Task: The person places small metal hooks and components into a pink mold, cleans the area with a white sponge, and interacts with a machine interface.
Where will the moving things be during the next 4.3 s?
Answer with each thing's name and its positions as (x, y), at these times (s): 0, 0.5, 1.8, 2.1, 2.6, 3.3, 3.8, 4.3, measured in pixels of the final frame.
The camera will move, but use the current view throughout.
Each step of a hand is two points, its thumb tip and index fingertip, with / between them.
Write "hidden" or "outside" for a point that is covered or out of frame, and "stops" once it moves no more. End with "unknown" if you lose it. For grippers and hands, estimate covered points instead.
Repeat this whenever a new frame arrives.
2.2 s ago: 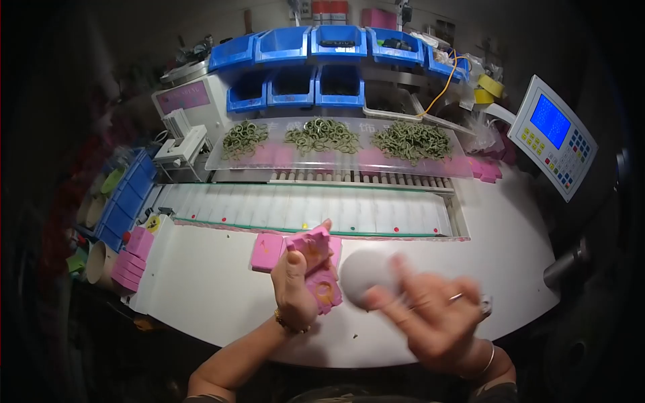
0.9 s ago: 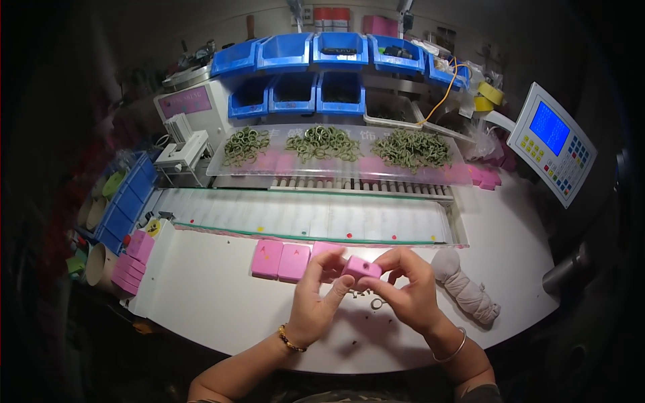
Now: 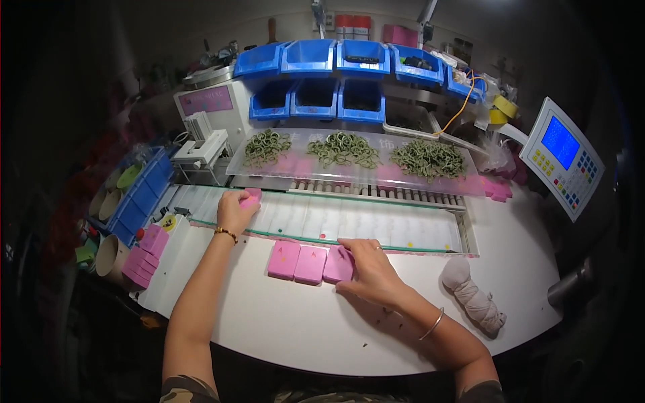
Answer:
pink rubber mold: (251, 198) (206, 193) (206, 193) (206, 193) (206, 193) (206, 193) hidden hidden
pink rubber mold: (339, 264) (376, 265) (364, 301) (371, 296) (352, 299) (352, 311) (355, 333) (362, 326)
small olive-green ring casting: hidden hidden (357, 308) (363, 302) (347, 294) (347, 310) (373, 305) (375, 302)
left hand: (258, 207)/(248, 198) (361, 260)/(364, 250) (364, 338)/(365, 274) (366, 308)/(378, 271) (331, 258)/(358, 279) (346, 268)/(347, 268) (365, 306)/(371, 313) (367, 312)/(369, 310)
right hand: (340, 288)/(343, 243) (379, 286)/(385, 246) (372, 332)/(377, 281) (355, 334)/(369, 316) (341, 346)/(345, 332) (358, 313)/(366, 305) (377, 315)/(383, 314) (381, 320)/(384, 309)

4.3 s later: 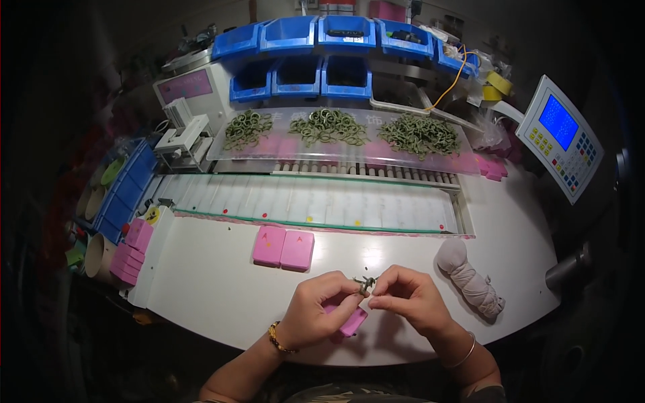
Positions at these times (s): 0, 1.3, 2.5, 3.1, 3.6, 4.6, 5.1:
pink rubber mold: (349, 319) (359, 296) (368, 267) (366, 281) (361, 268) (376, 270) (372, 257)
pink rubber mold: (296, 250) (296, 250) (296, 250) (296, 250) (296, 250) (296, 250) (315, 265)
white cloth powder sponge: (469, 280) (469, 280) (469, 280) (469, 249) (410, 297) (464, 279) (464, 279)
small olive-green ring casting: (366, 288) (449, 120) hidden hidden hidden hidden hidden
left hand: (357, 299)/(359, 297) (368, 261)/(372, 263) (354, 224)/(370, 245) (355, 243)/(364, 249) (346, 238)/(352, 239) (356, 266)/(345, 251) (328, 281)/(309, 257)
right hand: (372, 308)/(376, 296) (452, 116)/(452, 118) (390, 301)/(375, 285) (450, 274)/(453, 237) (406, 311)/(379, 292) (386, 272)/(390, 261) (380, 243)/(386, 240)

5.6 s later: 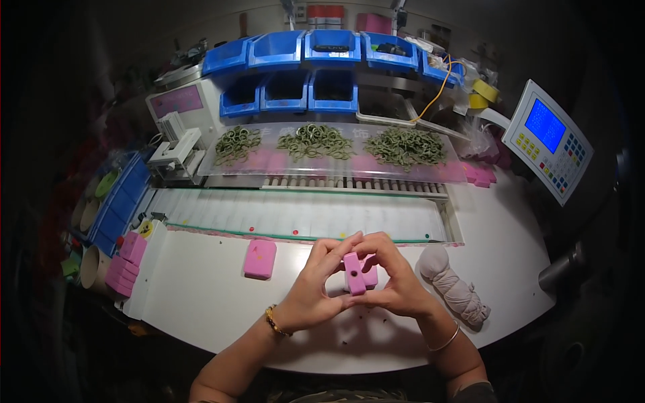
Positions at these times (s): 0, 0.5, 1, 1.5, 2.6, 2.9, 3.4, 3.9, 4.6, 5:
pink rubber mold: (355, 273) (353, 252) (352, 286) (334, 293) (342, 295) (339, 297) (339, 290) (336, 284) (333, 279) (337, 285)
small olive-green ring casting: hidden (363, 252) (349, 270) (334, 289) (351, 262) (347, 265) (348, 269) (351, 270) (373, 241) (430, 133)
left hand: (360, 300)/(357, 235) (358, 278)/(342, 237) (344, 257)/(355, 255) (332, 256)/(338, 266) (349, 266)/(354, 264) (349, 270)/(349, 272) (351, 278)/(349, 274) (350, 274)/(354, 263) (342, 266)/(339, 236) (345, 265)/(343, 247)
right hand: (347, 302)/(353, 255) (373, 258)/(366, 234) (350, 287)/(348, 253) (341, 292)/(343, 271) (360, 274)/(368, 270) (358, 277)/(367, 272) (362, 279)/(368, 279) (368, 272)/(362, 266) (387, 246)/(390, 244) (433, 137)/(436, 139)

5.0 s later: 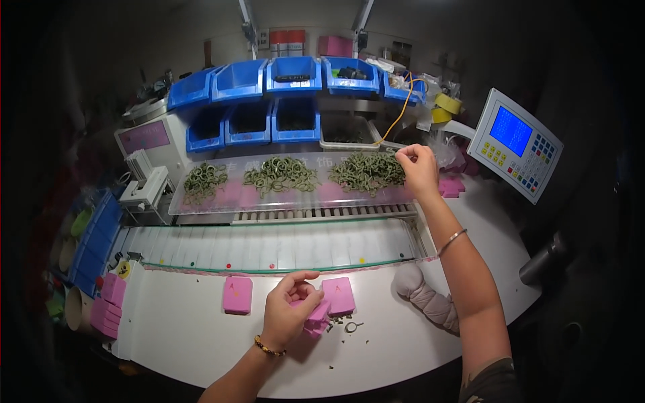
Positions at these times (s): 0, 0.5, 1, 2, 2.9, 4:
pink rubber mold: (313, 315) (317, 314) (320, 312) (315, 309) (324, 328) (331, 328)
white cloth powder sponge: (429, 299) (429, 299) (429, 299) (429, 299) (429, 299) (401, 298)
left hand: (320, 293)/(315, 276) (309, 288)/(308, 277) (291, 281)/(300, 282) (289, 279)/(295, 282) (310, 287)/(329, 288) (311, 281)/(329, 285)
right hand: (396, 157)/(399, 158) (434, 158)/(437, 158) (514, 185)/(518, 180) (514, 183)/(518, 181) (343, 320)/(332, 308) (402, 323)/(384, 305)

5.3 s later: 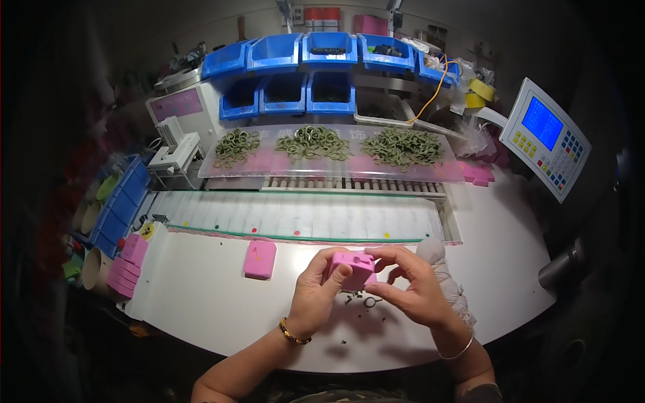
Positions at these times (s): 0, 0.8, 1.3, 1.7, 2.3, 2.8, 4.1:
pink rubber mold: (361, 282) (357, 270) (362, 255) (304, 228) (199, 197) stops
pink rubber mold: (353, 269) (223, 207) (203, 200) stops
pink rubber mold: (260, 259) (260, 259) (260, 259) (260, 259) (260, 259) (348, 271) (335, 277)
left hand: (344, 264)/(349, 255) (239, 218)/(225, 204) (328, 254)/(314, 237) (313, 244)/(297, 231) (259, 228)/(236, 213) (357, 297)/(353, 234) (324, 239)/(338, 256)
right hand: (369, 288)/(371, 258) (365, 280)/(363, 237) (366, 277)/(368, 238) (348, 288)/(355, 234) (354, 278)/(356, 241) (346, 297)/(351, 248) (343, 279)/(347, 265)

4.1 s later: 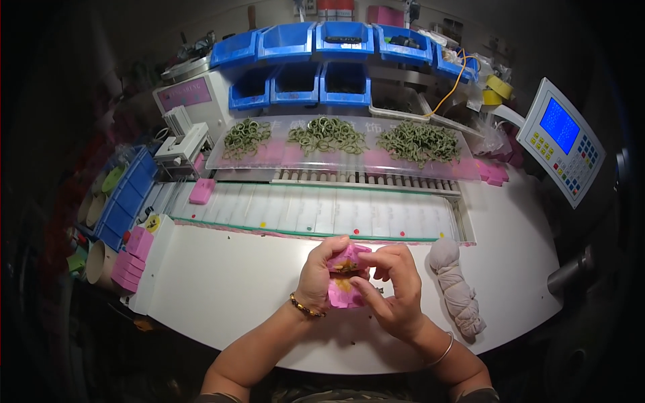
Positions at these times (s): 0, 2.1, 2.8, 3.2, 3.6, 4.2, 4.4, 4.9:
pink rubber mold: (348, 276) (356, 298) (354, 287) (354, 286) (346, 282) (386, 293) (387, 293) (366, 284)
small olive-green ring casting: (346, 272) (368, 260) (378, 255) (445, 124) hidden hidden hidden hidden
left hand: (338, 235)/(351, 254) (368, 270)/(369, 271) (369, 269)/(365, 262) (366, 262)/(364, 256) (356, 250)/(357, 248) (379, 243)/(390, 268) (390, 253)/(394, 265) (351, 241)/(374, 261)
right hand: (356, 279)/(362, 265) (381, 266)/(372, 254) (384, 255)/(385, 242) (446, 126)/(448, 125) (459, 137)/(457, 134) (392, 280)/(398, 274) (396, 285)/(404, 277) (443, 286)/(445, 243)

